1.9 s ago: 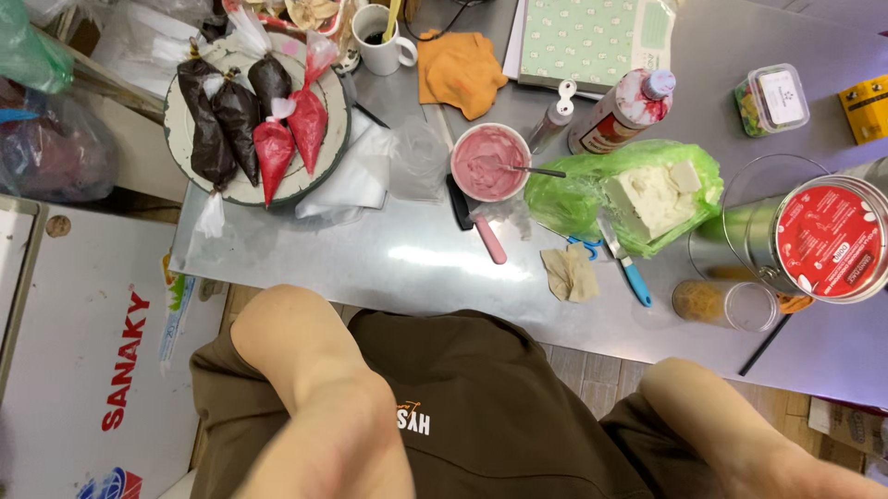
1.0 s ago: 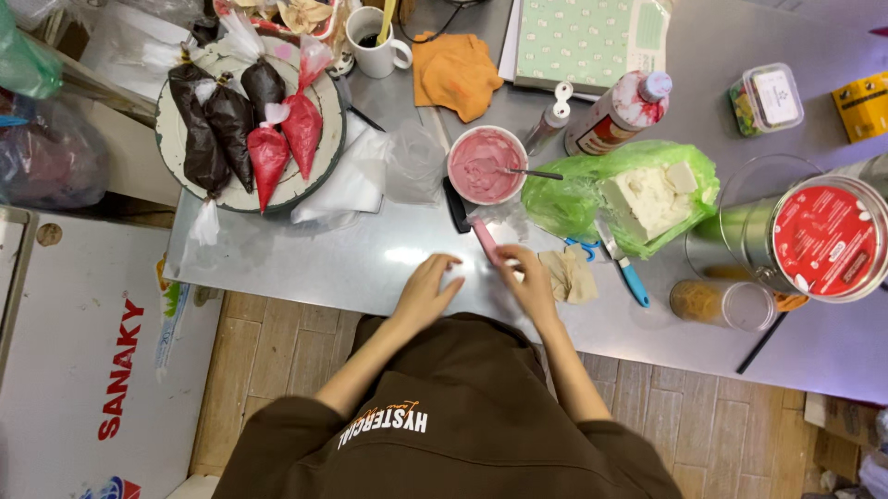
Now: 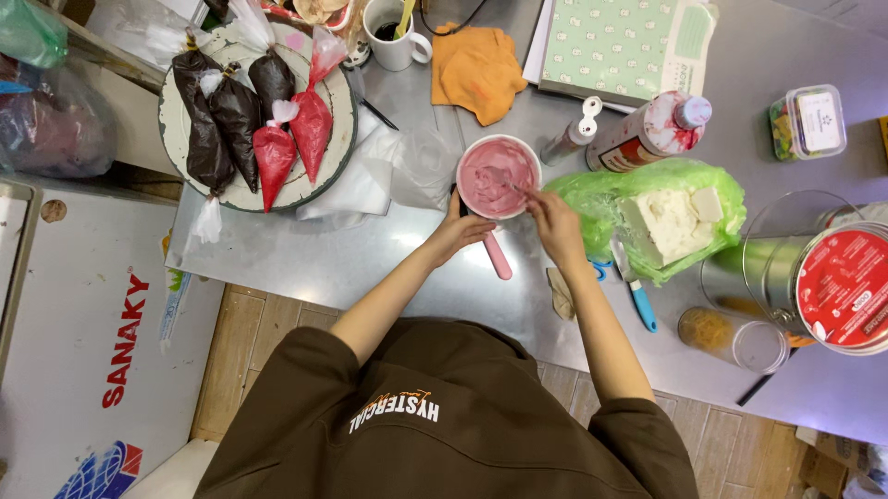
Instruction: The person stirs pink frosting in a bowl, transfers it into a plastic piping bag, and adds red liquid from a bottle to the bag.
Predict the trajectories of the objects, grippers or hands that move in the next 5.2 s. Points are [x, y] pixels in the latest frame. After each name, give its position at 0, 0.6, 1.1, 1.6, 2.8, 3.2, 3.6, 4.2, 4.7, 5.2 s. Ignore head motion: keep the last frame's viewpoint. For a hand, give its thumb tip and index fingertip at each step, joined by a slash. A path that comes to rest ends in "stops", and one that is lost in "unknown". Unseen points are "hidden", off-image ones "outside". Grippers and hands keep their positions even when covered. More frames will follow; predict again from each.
metal spoon: [519, 189] [535, 173] [523, 197] [523, 195] [566, 167] [562, 205] [556, 219] [546, 212] hidden hidden
white bowl of pink frosting: [498, 177] [504, 177] [507, 183] [512, 176] [546, 167] [531, 182] [487, 195] stops
crumpled orange cloth: [480, 72] [480, 72] [480, 72] [480, 72] [480, 72] [480, 72] [480, 72] [480, 72] [459, 53] [467, 164]
left hand: [480, 219]/[459, 186] [486, 213]/[471, 178] [462, 186]/[479, 190] [453, 176]/[480, 181] [472, 158]/[486, 160] [464, 164]/[492, 165] [453, 188]/[477, 186] [393, 237]/[383, 205] [383, 254]/[372, 223] [421, 216]/[395, 161]
right hand: [530, 204]/[528, 191] [564, 183]/[555, 180] [540, 230]/[538, 215] [540, 221]/[527, 207] [585, 186]/[583, 179] [580, 202]/[566, 202] [576, 216]/[571, 210] [562, 221]/[570, 208] [473, 91]/[475, 58] [479, 184]/[477, 160]

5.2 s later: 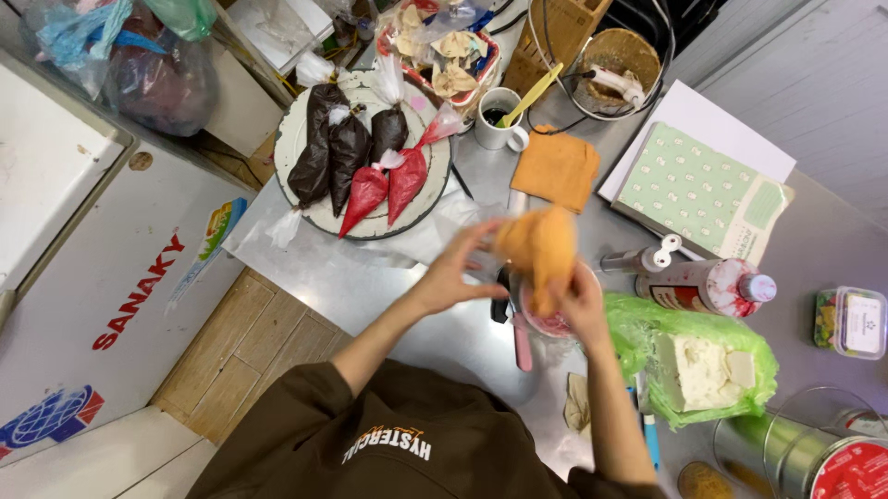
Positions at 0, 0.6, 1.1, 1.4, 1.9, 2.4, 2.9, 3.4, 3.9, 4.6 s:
crumpled orange cloth: [540, 249] [496, 329] [578, 152] stops
clear plastic piping bag: [465, 229] [465, 229] [465, 229] [507, 213] [523, 277] [480, 296] [434, 383] stops
steel mixing bowl with milky liquid: hidden hidden hidden hidden hidden hidden hidden hidden outside [28, 401]
left hand: [499, 292]/[495, 234] [458, 345]/[476, 305] [462, 241]/[451, 234] [489, 228]/[469, 219] [481, 278]/[485, 280] [436, 321]/[434, 280] outside outside outside outside
right hand: [553, 279]/[558, 255] [513, 347]/[510, 338] [575, 278]/[618, 245] [551, 297]/[582, 267] [563, 263]/[553, 256] [514, 318]/[517, 300] [309, 428]/[302, 414] outside outside/[38, 494] [26, 398]/[38, 379]

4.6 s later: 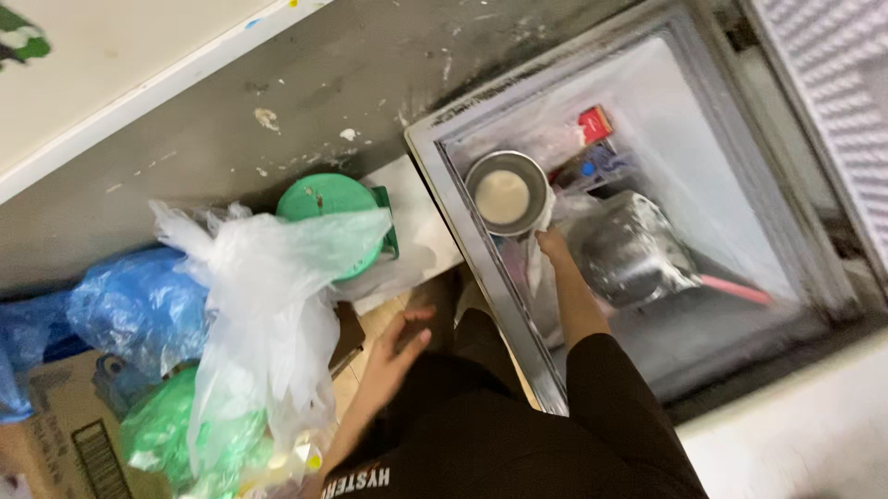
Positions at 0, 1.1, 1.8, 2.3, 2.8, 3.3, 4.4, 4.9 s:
white chest freezer lid: [830, 118] [830, 118] [839, 51] [476, 120] [476, 120] [476, 120] hidden hidden
steel mixing bowl with milky liquid: [505, 193] [508, 250] [649, 207] [720, 313] [855, 497] [849, 368] hidden hidden
left hand: [425, 334]/[427, 316] [449, 345]/[445, 288] [518, 364]/[475, 338] [656, 493]/[615, 434] outside/[756, 454] [807, 417]/[797, 377] outside outside
right hand: [525, 215]/[537, 210] [573, 289]/[570, 287] [820, 287]/[836, 279] [665, 376]/[625, 342] outside outside outside outside

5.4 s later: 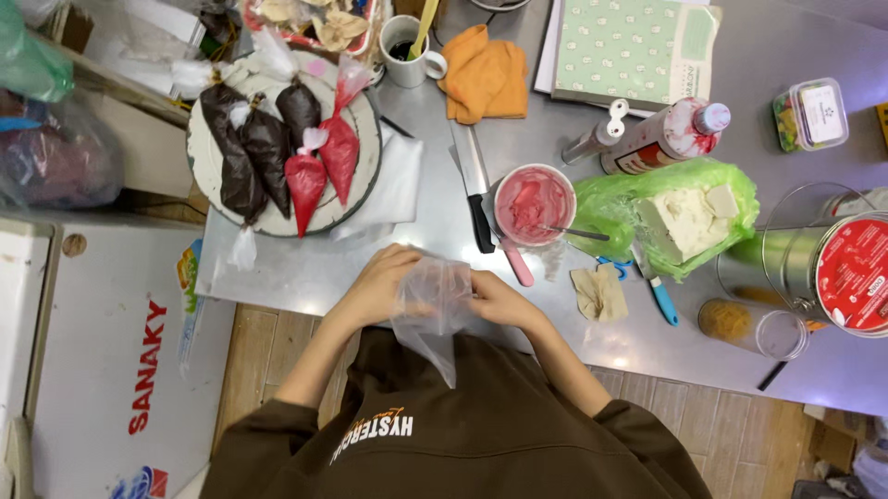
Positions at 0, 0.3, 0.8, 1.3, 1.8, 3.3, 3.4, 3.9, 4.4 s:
metal spoon: [577, 233] [577, 233] [577, 233] [577, 233] [577, 233] [524, 270] [525, 273] [613, 198] [562, 218]
clear plastic piping bag: [433, 308] [452, 305] [452, 328] [460, 351] [467, 345] [489, 277] [485, 276] [447, 278] [448, 257]
left hand: [428, 300]/[426, 264] [438, 287]/[430, 270] [484, 348]/[485, 286] [505, 407]/[483, 320] [506, 378]/[522, 321] [509, 277]/[525, 261] [503, 273]/[517, 262] [469, 268]/[475, 256] [481, 242]/[469, 222]
right hand: [458, 303]/[443, 283] [477, 298]/[463, 281] [498, 307]/[490, 290] [482, 302]/[476, 293] [513, 355]/[504, 340] [533, 271]/[549, 290] [539, 270]/[558, 289] [663, 214]/[676, 223] [590, 243]/[584, 234]

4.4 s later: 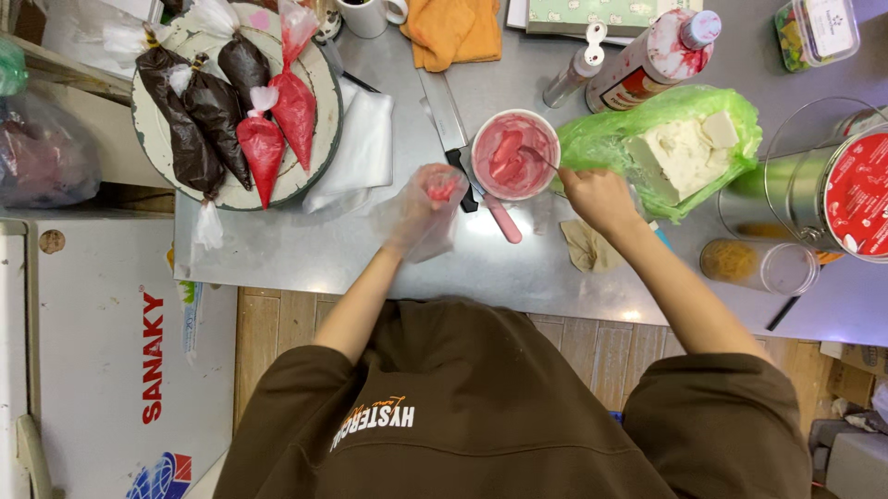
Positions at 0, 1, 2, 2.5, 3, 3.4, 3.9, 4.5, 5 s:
metal spoon: [541, 158] [517, 210] [480, 220] [531, 156] [506, 178] [505, 191] [496, 208] [514, 167] [475, 179]
clear plastic piping bag: [425, 212] [437, 202] [413, 199] [416, 185] [424, 170] [426, 174] [426, 178] [423, 172] [434, 179]
left hand: [458, 193]/[445, 174] [453, 187]/[458, 163] [448, 189]/[431, 161] [429, 164]/[429, 140] [441, 142]/[444, 122] [443, 150]/[449, 127] [439, 151]/[449, 132] [442, 144]/[449, 126] [479, 185]/[449, 131]
right hand: [572, 181]/[565, 172] [537, 217]/[529, 216] [554, 244]/[521, 219] [554, 186]/[547, 166] [524, 194]/[520, 182] [523, 206]/[514, 200] [518, 219]/[506, 217] [534, 193]/[528, 185] [522, 203]/[502, 181]

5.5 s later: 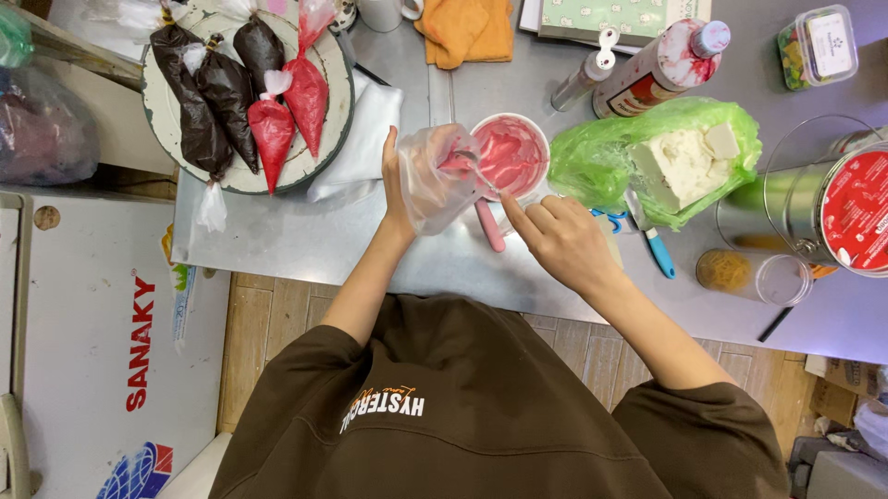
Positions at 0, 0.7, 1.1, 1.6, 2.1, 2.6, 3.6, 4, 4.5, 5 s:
metal spoon: [481, 176] [538, 153] stops
clear plastic piping bag: [438, 176] [392, 205] [420, 229] [381, 249] [399, 242] [406, 251] [380, 233] [369, 234] [375, 238] [364, 235]
tall clear plastic cup with brown residue: [753, 274] [753, 274] [753, 274] [753, 274] [753, 274] [775, 261] [393, 244] [368, 245] stops
left hand: [473, 173]/[454, 134] [424, 216]/[409, 163] [459, 264]/[426, 184] [428, 272]/[383, 196] [433, 275]/[386, 181] [437, 290]/[402, 198] [409, 252]/[369, 192] [377, 244]/[343, 208] [335, 242]/[338, 248] [310, 241]/[308, 242]
right hand: [533, 227]/[506, 192] [560, 169]/[553, 157] [516, 211]/[513, 193] [497, 262]/[495, 251] [596, 248]/[604, 251] [741, 252]/[807, 281] [396, 253]/[411, 203] [417, 214]/[407, 200] [411, 233]/[405, 218] [433, 237]/[424, 220]

